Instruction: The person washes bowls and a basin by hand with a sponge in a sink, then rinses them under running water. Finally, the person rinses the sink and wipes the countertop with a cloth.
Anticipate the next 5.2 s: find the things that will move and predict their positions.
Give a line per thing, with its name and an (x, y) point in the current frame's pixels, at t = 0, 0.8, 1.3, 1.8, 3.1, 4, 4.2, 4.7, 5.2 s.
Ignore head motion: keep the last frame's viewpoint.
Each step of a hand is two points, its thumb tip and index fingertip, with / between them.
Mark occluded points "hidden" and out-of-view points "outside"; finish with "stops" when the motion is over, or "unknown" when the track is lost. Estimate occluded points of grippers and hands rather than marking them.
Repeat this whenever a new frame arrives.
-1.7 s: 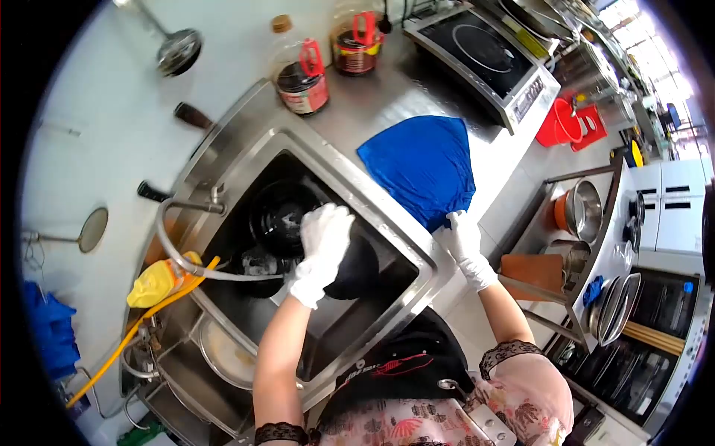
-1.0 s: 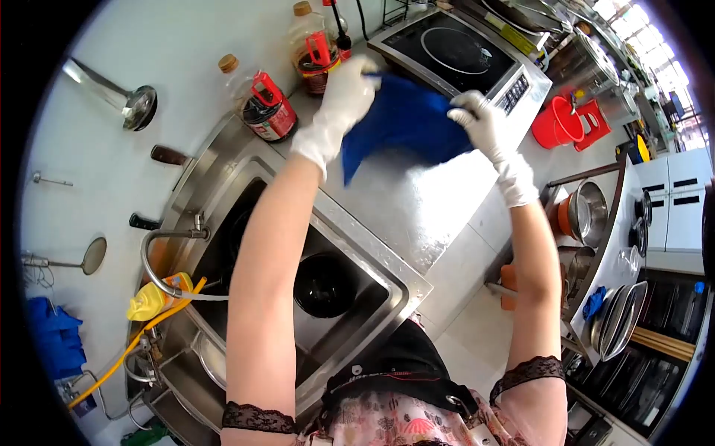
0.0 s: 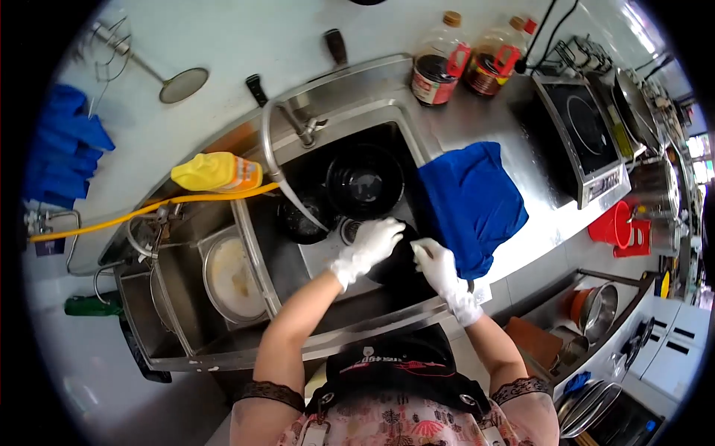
black bowl: (393, 254) (328, 234) (335, 224) (335, 230) (306, 214) (325, 226) (332, 230) (500, 189) (498, 190)
black bowl: (364, 181) (364, 181) (364, 181) (364, 181) (364, 181) (364, 181) (364, 181) (364, 181) (318, 197)
left hand: (395, 232)/(394, 230) (291, 247)/(293, 246) (310, 250)/(316, 248) (306, 256)/(311, 258) (270, 221)/(278, 215) (280, 247)/(294, 250) (301, 219)/(308, 223) (349, 201)/(346, 215) (301, 217)/(300, 224)
right hand: (413, 245)/(416, 244) (352, 245)/(355, 245) (352, 223)/(352, 220) (359, 228)/(355, 228) (341, 207)/(322, 185) (353, 231)/(350, 222) (380, 231)/(360, 209) (510, 219)/(510, 215) (542, 227)/(546, 222)

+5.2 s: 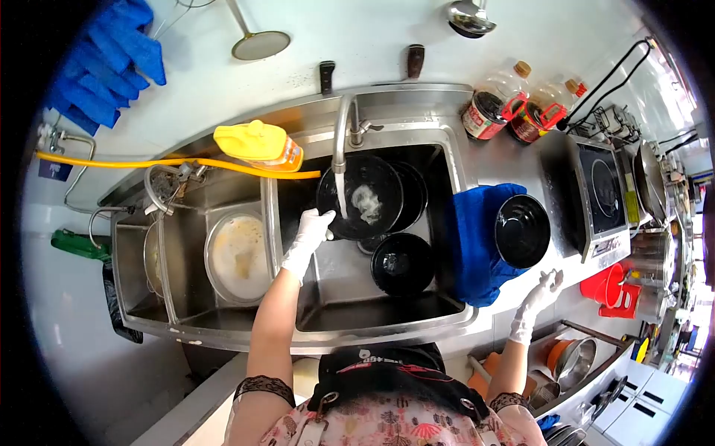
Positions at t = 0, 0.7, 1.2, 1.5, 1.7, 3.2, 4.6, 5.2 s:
black bowl: (360, 197) (346, 238) (336, 210) (325, 208) (345, 211) (411, 253) (522, 230) (522, 230)
black bowl: (407, 195) (407, 195) (407, 195) (407, 195) (407, 195) (407, 195) (340, 211) (347, 219)
left hand: (336, 212)/(332, 220) (327, 258)/(325, 269) (321, 229)/(327, 234) (293, 212)/(304, 205) (301, 210)/(309, 207) (362, 209)/(352, 216) (329, 245)/(323, 245) (316, 224)/(318, 222)
right hand: (552, 271)/(556, 267) (382, 244)/(378, 248) (371, 211)/(371, 202) (368, 214)/(366, 209) (393, 221)/(390, 213) (455, 265)/(450, 238) (359, 196)/(351, 197) (382, 222)/(379, 217)

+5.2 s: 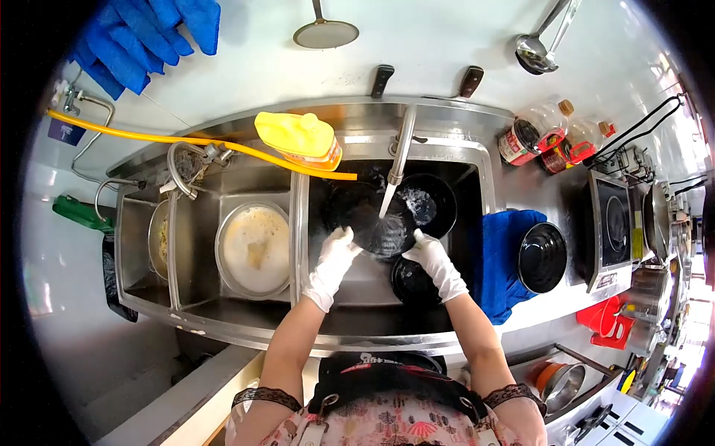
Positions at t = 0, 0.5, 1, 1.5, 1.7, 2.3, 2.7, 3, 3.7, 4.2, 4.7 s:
black bowl: (380, 226) (372, 240) (376, 250) (419, 238) (443, 266) (546, 259) stops
black bowl: (426, 205) (426, 205) (426, 205) (426, 205) (426, 205) (396, 219) (384, 235) (374, 227) (384, 226) (383, 245) (372, 247)
left hand: (350, 228)/(352, 227) (352, 229)/(353, 228) (319, 205)/(326, 208) (379, 224)/(379, 227) (399, 221)/(394, 229) (361, 229)/(357, 229) (351, 242)/(346, 232) (363, 249)/(363, 234) (351, 237)/(353, 236) (371, 227)/(369, 229) (313, 219)/(320, 220)
right hand: (414, 234)/(410, 229) (366, 281)/(406, 236) (403, 269)/(398, 271) (452, 262)/(454, 237) (482, 281)/(486, 256) (556, 288)/(553, 286) (555, 284)/(558, 275) (393, 216)/(381, 222) (417, 233)/(407, 227) (372, 278)/(412, 244) (393, 264)/(388, 259)

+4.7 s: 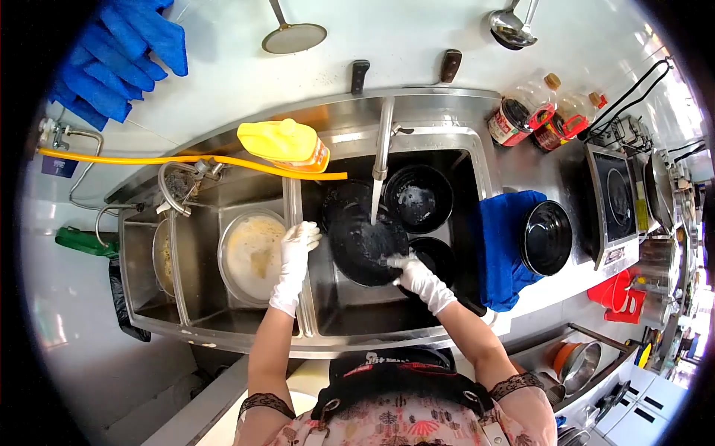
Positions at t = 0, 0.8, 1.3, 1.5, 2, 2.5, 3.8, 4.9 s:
black bowl: (369, 244) (532, 247) (549, 238) (549, 238) (549, 238) (549, 238) (549, 238) hidden
black bowl: (418, 198) (418, 198) (387, 209) (396, 225) (359, 216) (384, 224) (406, 223) (552, 238)
black bowl: hidden hidden (421, 195) (421, 195) (421, 195) (421, 195) (421, 195) (384, 211)
left hand: (306, 222)/(314, 222) (389, 216)/(385, 216) (356, 228)/(349, 216) (363, 239)/(352, 229) (364, 248)/(363, 229) (352, 235)/(357, 234) (355, 214)/(361, 218) (357, 233)/(354, 222)
right hand: (391, 259)/(387, 255) (547, 272)/(560, 260) (572, 266)/(577, 270) (572, 272)/(583, 265) (382, 214)/(375, 214) (416, 228)/(403, 222) (433, 235)/(436, 217) (577, 275)/(591, 274)

